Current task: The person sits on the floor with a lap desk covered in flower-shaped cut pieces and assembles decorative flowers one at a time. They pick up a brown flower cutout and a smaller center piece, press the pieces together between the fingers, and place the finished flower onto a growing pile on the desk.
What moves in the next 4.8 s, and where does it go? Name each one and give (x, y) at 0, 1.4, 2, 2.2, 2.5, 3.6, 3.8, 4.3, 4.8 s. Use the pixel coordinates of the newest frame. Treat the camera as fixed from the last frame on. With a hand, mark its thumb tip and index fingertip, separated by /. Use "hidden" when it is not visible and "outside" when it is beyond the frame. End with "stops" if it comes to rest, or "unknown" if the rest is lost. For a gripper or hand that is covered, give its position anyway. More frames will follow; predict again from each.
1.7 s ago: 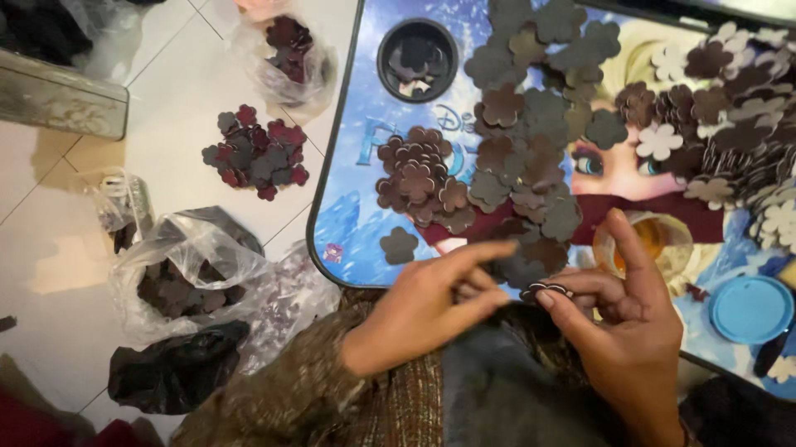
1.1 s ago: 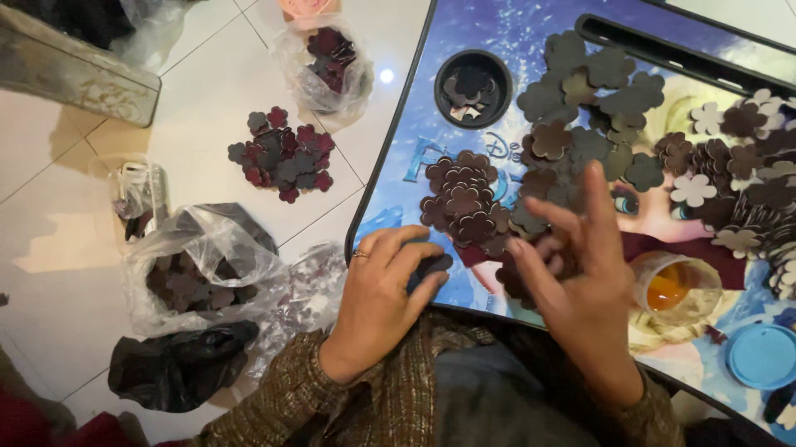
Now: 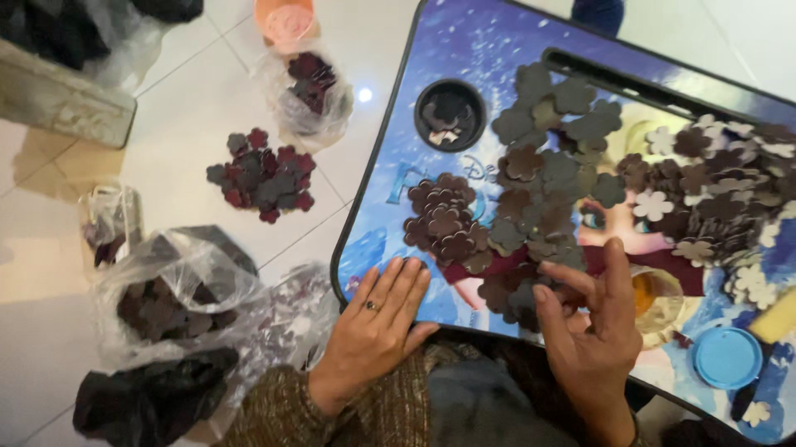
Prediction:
dark gray flower cutout: hidden hidden hidden hidden hidden (557, 344) (564, 347) (549, 320) (552, 326)
left hand: (435, 322)/(423, 268) (551, 254)/(572, 218) (559, 217)/(560, 213) (555, 225)/(561, 212) (572, 211)/(570, 203) (537, 300)/(534, 288) (524, 290)/(519, 279) (532, 324)/(536, 295) (536, 337)/(546, 300)
right hand: (542, 292)/(619, 243) (605, 300)/(698, 266) (619, 330)/(722, 310) (611, 330)/(711, 311) (620, 334)/(718, 313) (559, 353)/(608, 305) (573, 361)/(631, 308) (536, 340)/(609, 309) (558, 336)/(634, 304)

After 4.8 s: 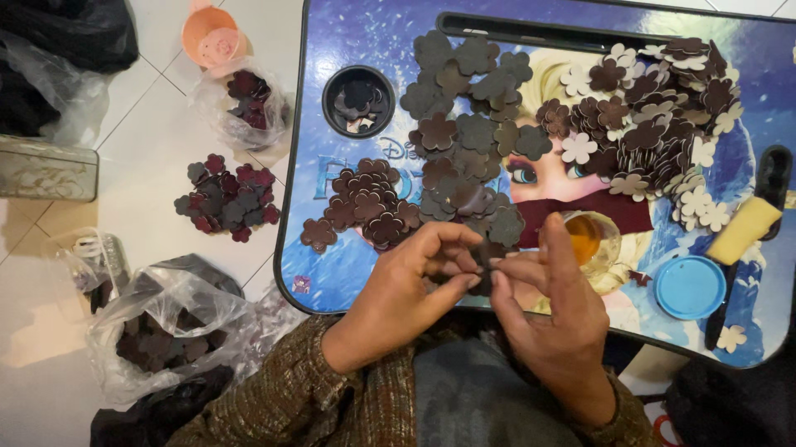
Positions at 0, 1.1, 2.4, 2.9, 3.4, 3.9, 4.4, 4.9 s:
small white-backed brown flower center: hidden hidden (770, 216) (524, 306) (504, 285) (503, 286) (505, 288) (517, 302)
left hand: (472, 281)/(476, 237) (454, 264)/(456, 229) (451, 252)/(452, 221) (514, 298)/(531, 287) (494, 286)/(506, 263) (493, 289)/(505, 263) (494, 288)/(503, 258) (499, 298)/(509, 258)
right hand: (498, 275)/(561, 215) (523, 277)/(610, 216) (745, 244)/outside (553, 327)/(597, 298) (548, 284)/(576, 256) (553, 296)/(591, 265) (544, 324)/(581, 295) (561, 354)/(569, 324)

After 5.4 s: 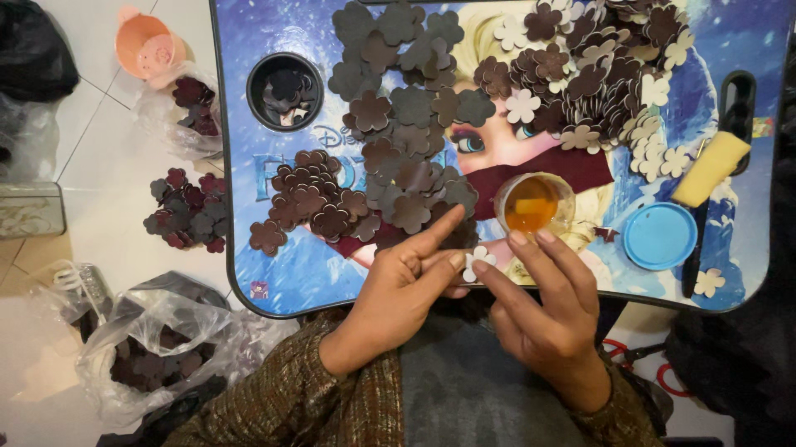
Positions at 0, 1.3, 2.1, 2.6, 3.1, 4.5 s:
small white-backed brown flower center: (479, 263) (482, 281) (477, 291) (513, 294) (476, 290) (454, 272)
brown flower cutout: hidden hidden (433, 220) (459, 266) (464, 273) (454, 272)
left hand: (456, 259)/(459, 209) (399, 216)/(385, 195) (414, 226)/(419, 217) (437, 261)/(461, 238) (441, 267)/(468, 246) (441, 276)/(438, 214)
right hand: (509, 286)/(481, 262) (499, 290)/(532, 262) (503, 301)/(539, 247) (542, 300)/(583, 230) (504, 290)/(536, 207) (488, 271)/(519, 197)

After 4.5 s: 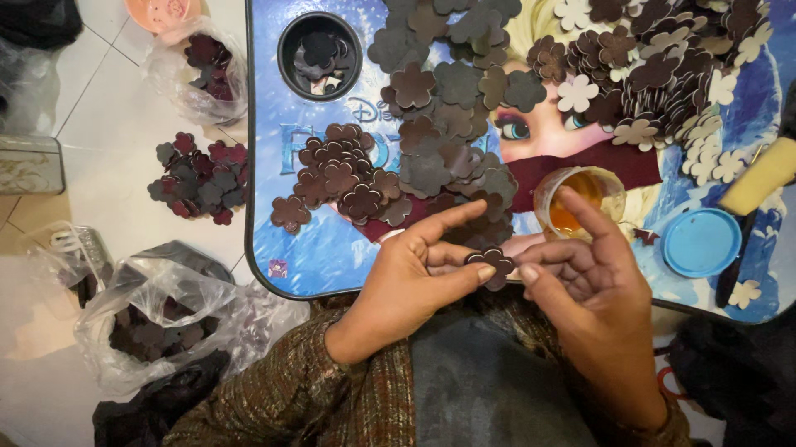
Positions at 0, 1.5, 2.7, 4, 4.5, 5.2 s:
brown flower cutout: (493, 268) (501, 267) hidden (310, 235) stops
small white-backed brown flower center: hidden hidden hidden (490, 263) (464, 248) (484, 255)
left hand: (481, 273)/(478, 206) (496, 286)/(486, 206) (349, 238)/(329, 185) (486, 265)/(494, 240) (454, 248)/(463, 226) (470, 251)/(482, 227)
right hand: (529, 270)/(568, 195) (521, 267)/(555, 193) (699, 188)/outside (518, 290)/(553, 257) (531, 250)/(569, 212) (532, 306)/(572, 268)

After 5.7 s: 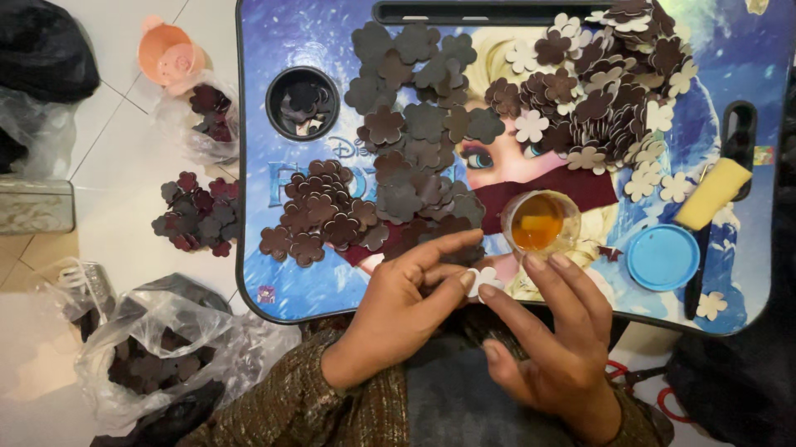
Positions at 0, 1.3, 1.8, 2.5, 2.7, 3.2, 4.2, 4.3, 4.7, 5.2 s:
small white-backed brown flower center: (484, 283) (472, 328) (480, 324) (472, 326) (470, 328) (453, 312) (465, 309) (463, 309) (459, 309) (457, 299)
brown flower cutout: hidden hidden hidden (424, 266) (426, 272) (434, 264) (456, 301) (457, 304) (453, 305) (453, 298)
left hand: (467, 278)/(477, 235) (466, 316)/(474, 295) (437, 228)/(444, 199) (430, 276)/(428, 255) (427, 277)/(426, 266) (416, 268)/(425, 250) (446, 290)/(458, 242) (445, 294)/(456, 239) (444, 290)/(453, 234) (447, 303)/(436, 221)
right hand: (489, 335)/(490, 290) (492, 326)/(524, 292) (497, 330)/(524, 286) (486, 332)/(509, 276) (484, 331)/(502, 272) (468, 315)/(478, 251) (487, 310)/(495, 231) (484, 309)/(492, 231) (479, 309)/(489, 232) (477, 304)/(492, 227)

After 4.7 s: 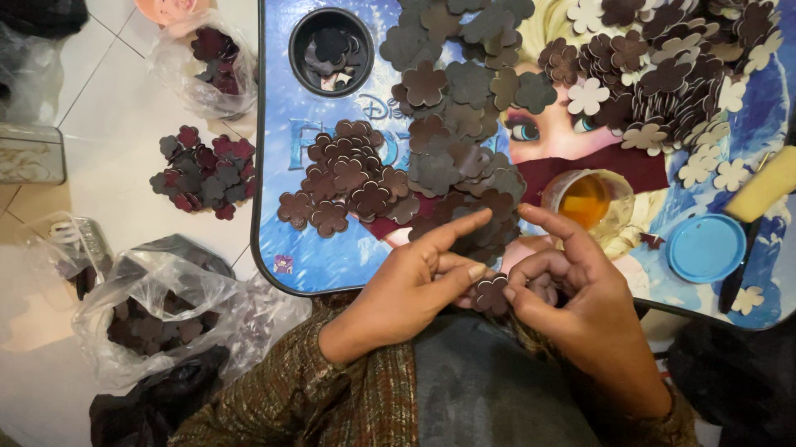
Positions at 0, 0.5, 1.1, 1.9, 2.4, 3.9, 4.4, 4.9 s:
brown flower cutout: (490, 291) (490, 283) (497, 281) (498, 280) (496, 281) (338, 240) stops
small white-backed brown flower center: hidden hidden hidden hidden hidden (656, 140) (643, 259) (514, 271)
left hand: (479, 273)/(488, 214) (482, 287)/(471, 199) (487, 285)/(474, 197) (487, 297)/(469, 204) (487, 298)/(471, 207) (480, 250)/(488, 212) (514, 282)/(520, 235) (502, 262)/(507, 212)
right hand: (513, 295)/(528, 214) (511, 289)/(532, 209) (510, 291)/(532, 215) (513, 286)/(538, 212) (510, 288)/(535, 211) (655, 146)/(754, 77) (651, 268)/(759, 205) (546, 302)/(543, 275)

